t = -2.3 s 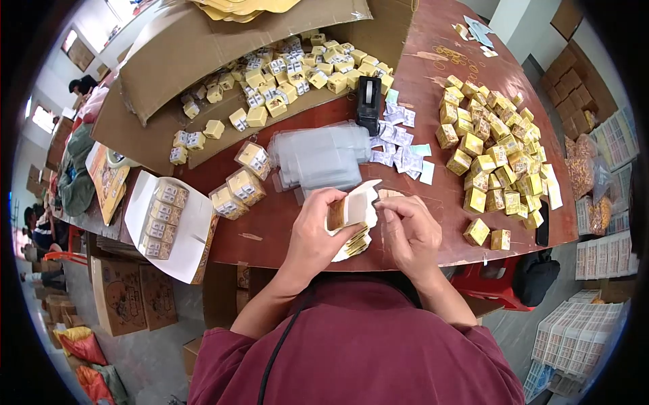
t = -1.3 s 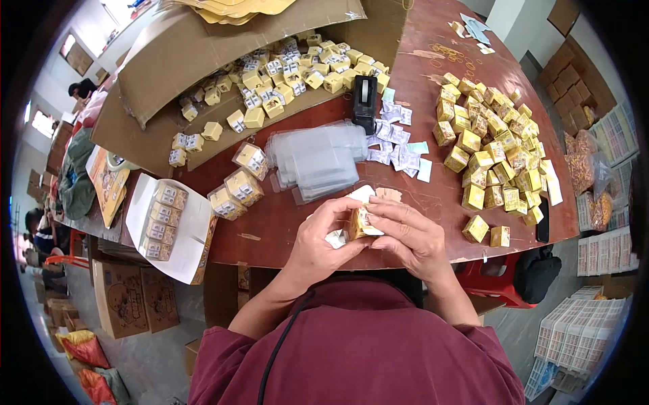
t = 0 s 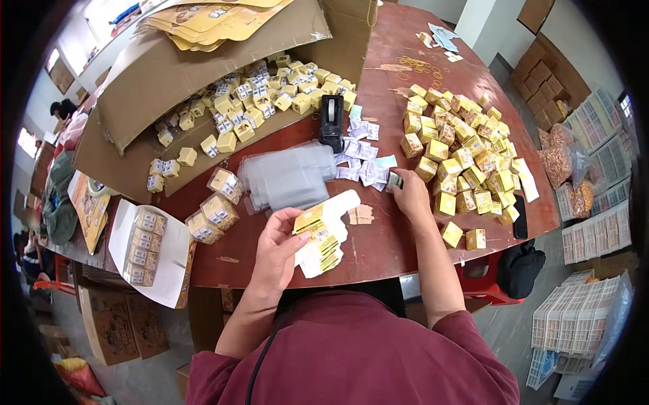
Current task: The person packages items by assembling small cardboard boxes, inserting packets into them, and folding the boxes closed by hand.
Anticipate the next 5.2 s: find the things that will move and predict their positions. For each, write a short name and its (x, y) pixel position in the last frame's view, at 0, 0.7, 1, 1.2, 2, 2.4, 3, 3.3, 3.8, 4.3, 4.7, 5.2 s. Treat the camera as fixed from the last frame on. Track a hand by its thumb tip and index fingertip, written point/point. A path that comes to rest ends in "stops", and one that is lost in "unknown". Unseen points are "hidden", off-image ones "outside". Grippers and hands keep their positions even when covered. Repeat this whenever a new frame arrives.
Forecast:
small yellow cardboard box: (312, 220) (330, 233) (331, 237) (331, 235) (341, 251) (344, 243) (338, 248) (340, 246) (339, 249) (339, 245) (346, 246) (483, 136)
left hand: (307, 235)/(300, 211) (335, 248)/(328, 213) (337, 257)/(331, 219) (337, 256)/(329, 216) (347, 274)/(350, 239) (344, 264)/(339, 229) (341, 266)/(343, 233) (341, 265)/(341, 232) (341, 267)/(343, 233) (344, 261)/(341, 227) (349, 262)/(345, 230) (330, 250)/(311, 218)
right hand: (393, 186)/(398, 172) (344, 230)/(338, 217) (344, 239)/(337, 228) (349, 236)/(348, 226) (350, 267)/(347, 247) (354, 250)/(358, 215) (352, 253)/(347, 237) (352, 248)/(349, 235) (354, 241)/(350, 229) (351, 238)/(348, 226) (348, 260)/(350, 225) (467, 143)/(489, 111)

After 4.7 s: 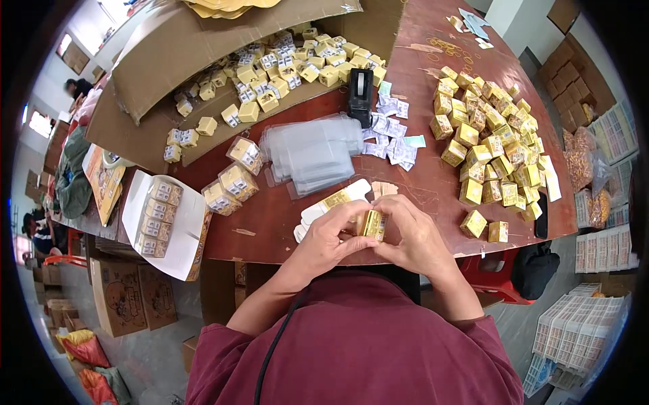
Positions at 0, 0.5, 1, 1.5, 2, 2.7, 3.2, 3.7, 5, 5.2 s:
small yellow cardboard box: (371, 225) (518, 126) hidden hidden hidden hidden hidden hidden hidden hidden
small yellow cardboard box: hidden (346, 209) (346, 207) (359, 217) (369, 221) (365, 229) (362, 225) (364, 225) (351, 202) (361, 202)
small purple and white packet: hidden hidden hidden hidden hidden (405, 153) (405, 153) (405, 153) (399, 179) (365, 191)
left hand: (372, 243)/(370, 208) (352, 229)/(335, 193) (351, 228)/(337, 186) (370, 239)/(358, 199) (367, 237)/(360, 201) (366, 242)/(369, 209) (366, 238)/(368, 205) (366, 236)/(368, 196) (362, 223)/(346, 190) (368, 223)/(351, 191)
right hand: (371, 240)/(378, 203) (501, 130)/(525, 100) (381, 215)/(380, 201) (374, 234)/(370, 217) (379, 230)/(377, 207) (379, 226)/(376, 214) (377, 233)/(371, 219) (371, 230)/(369, 215) (409, 178)/(407, 171) (380, 196)/(382, 191)

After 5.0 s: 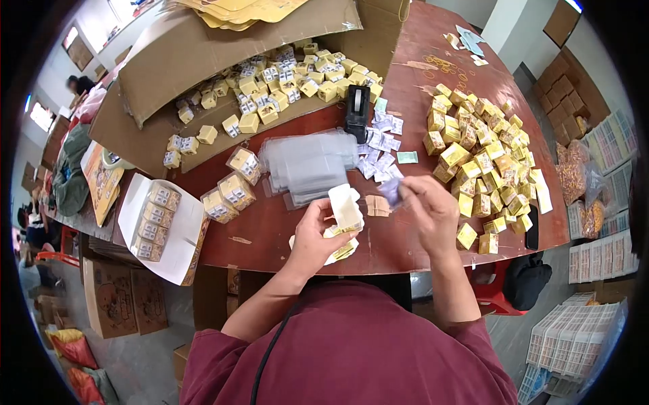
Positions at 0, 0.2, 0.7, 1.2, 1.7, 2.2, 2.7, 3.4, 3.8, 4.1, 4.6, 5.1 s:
small yellow cardboard box: (346, 214) (355, 213) (351, 222) (363, 234) (367, 233) (361, 237) (362, 238) hidden hidden hidden hidden hidden
small yellow cardboard box: hidden hidden hidden hidden hidden hidden hidden (341, 216) (339, 214) (350, 224) (358, 231) (351, 231)
small purple and white packet: (391, 191) (360, 203) hidden hidden hidden hidden hidden hidden hidden hidden hidden hidden
left hand: (355, 234)/(340, 202) (361, 234)/(345, 203) (358, 240)/(346, 207) (365, 259)/(347, 210) (366, 255)/(360, 219) (366, 255)/(366, 220) (364, 254)/(362, 223) (348, 232)/(329, 197) (346, 232)/(334, 196) (356, 247)/(346, 217) (366, 251)/(354, 216) (364, 248)/(344, 205)
right hand: (401, 191)/(399, 184) (373, 207)/(375, 202) (365, 216)/(363, 203) (371, 254)/(365, 237) (373, 247)/(371, 229) (370, 240)/(370, 225) (372, 235)/(371, 227) (481, 146)/(498, 117) (371, 222)/(371, 205) (365, 243)/(364, 225) (365, 245)/(371, 227) (363, 247)/(361, 228)

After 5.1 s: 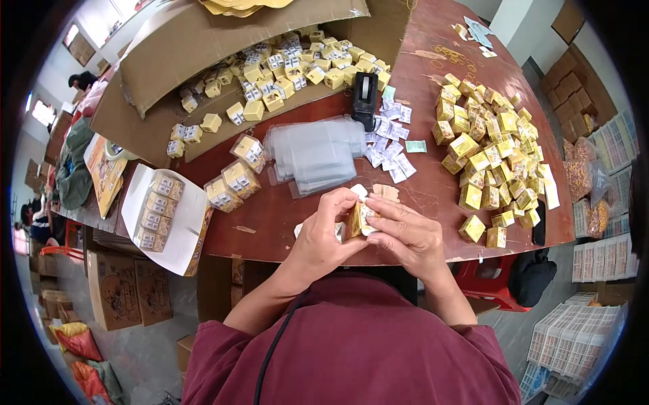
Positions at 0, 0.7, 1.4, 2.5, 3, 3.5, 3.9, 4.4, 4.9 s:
small yellow cardboard box: (359, 221) (359, 221) (336, 199) (363, 211) (371, 222) (372, 224) (369, 224) (367, 227) (366, 228)
small purple and white packet: (405, 165) (405, 165) (404, 162) (363, 208) (371, 222) hidden hidden hidden hidden
left hand: (372, 239)/(352, 194) (369, 238)/(355, 192) (326, 201)/(324, 175) (366, 237)/(357, 198) (372, 253)/(367, 214) (374, 248)/(374, 217) (372, 246)/(370, 211) stops
right hand: (371, 238)/(369, 217) (374, 238)/(363, 223) (403, 168)/(409, 164) (397, 218)/(394, 208) (379, 242)/(385, 223) (379, 239)/(389, 230) (382, 235)/(379, 225) (380, 234)/(379, 223) (380, 227)/(377, 216)

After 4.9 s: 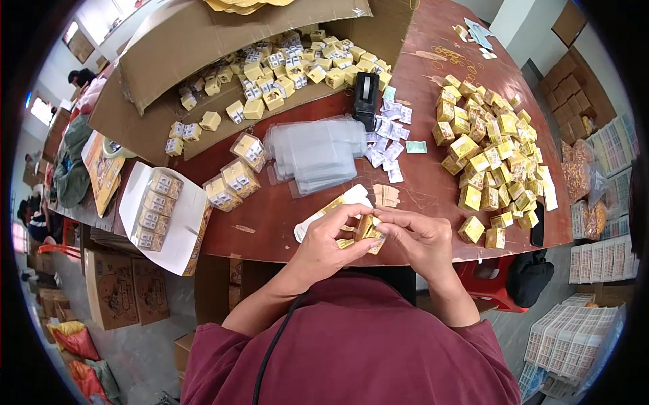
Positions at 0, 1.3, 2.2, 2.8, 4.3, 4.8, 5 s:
small yellow cardboard box: hidden hidden (341, 203) (361, 215) (366, 224) (356, 223) (356, 228)
left hand: (373, 242)/(372, 211) (368, 241)/(365, 203) (348, 221)/(333, 182) (370, 243)/(354, 193) (365, 249)/(360, 214) (358, 240)/(345, 201) (362, 243)/(346, 201)
right hand: (381, 227)/(379, 217) (372, 240)/(378, 200) (400, 204)/(404, 184) (371, 238)/(369, 223) (372, 244)/(373, 221) (370, 244)/(369, 231) (369, 234)/(369, 221)

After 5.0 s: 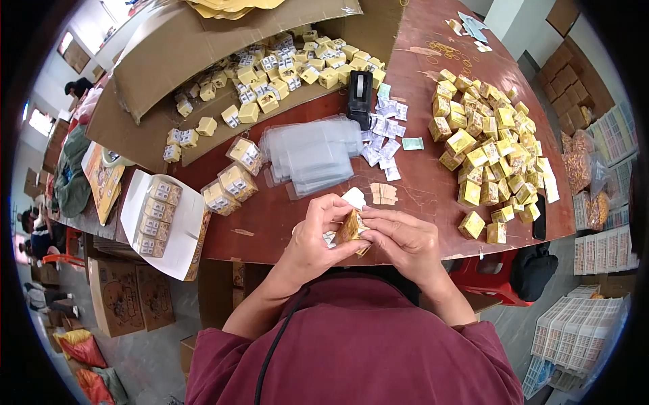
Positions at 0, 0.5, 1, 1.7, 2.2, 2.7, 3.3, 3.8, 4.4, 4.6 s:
small yellow cardboard box: (352, 228) (355, 230) (341, 210) (359, 207) (355, 213) (364, 221) (364, 227) (363, 232) (431, 184) (507, 131)
small purple and white packet: (391, 173) (391, 173) (391, 173) (383, 190) (356, 210) (367, 227) hidden hidden hidden hidden
left hand: (359, 243)/(342, 201) (361, 240)/(341, 203) (340, 211)/(345, 189) (362, 232)/(354, 197) (359, 237)/(350, 203) (367, 253)/(362, 219) (362, 248)/(358, 211) (365, 249)/(362, 212) (344, 219)/(326, 191) (352, 237)/(334, 197)
right hand: (365, 234)/(364, 221) (371, 229)/(366, 220) (394, 177)/(393, 166) (401, 200)/(397, 191) (380, 227)/(377, 208) (372, 248)/(374, 233) (377, 247)/(373, 228) (374, 232)/(374, 221) (430, 199)/(436, 164) (501, 136)/(521, 111)

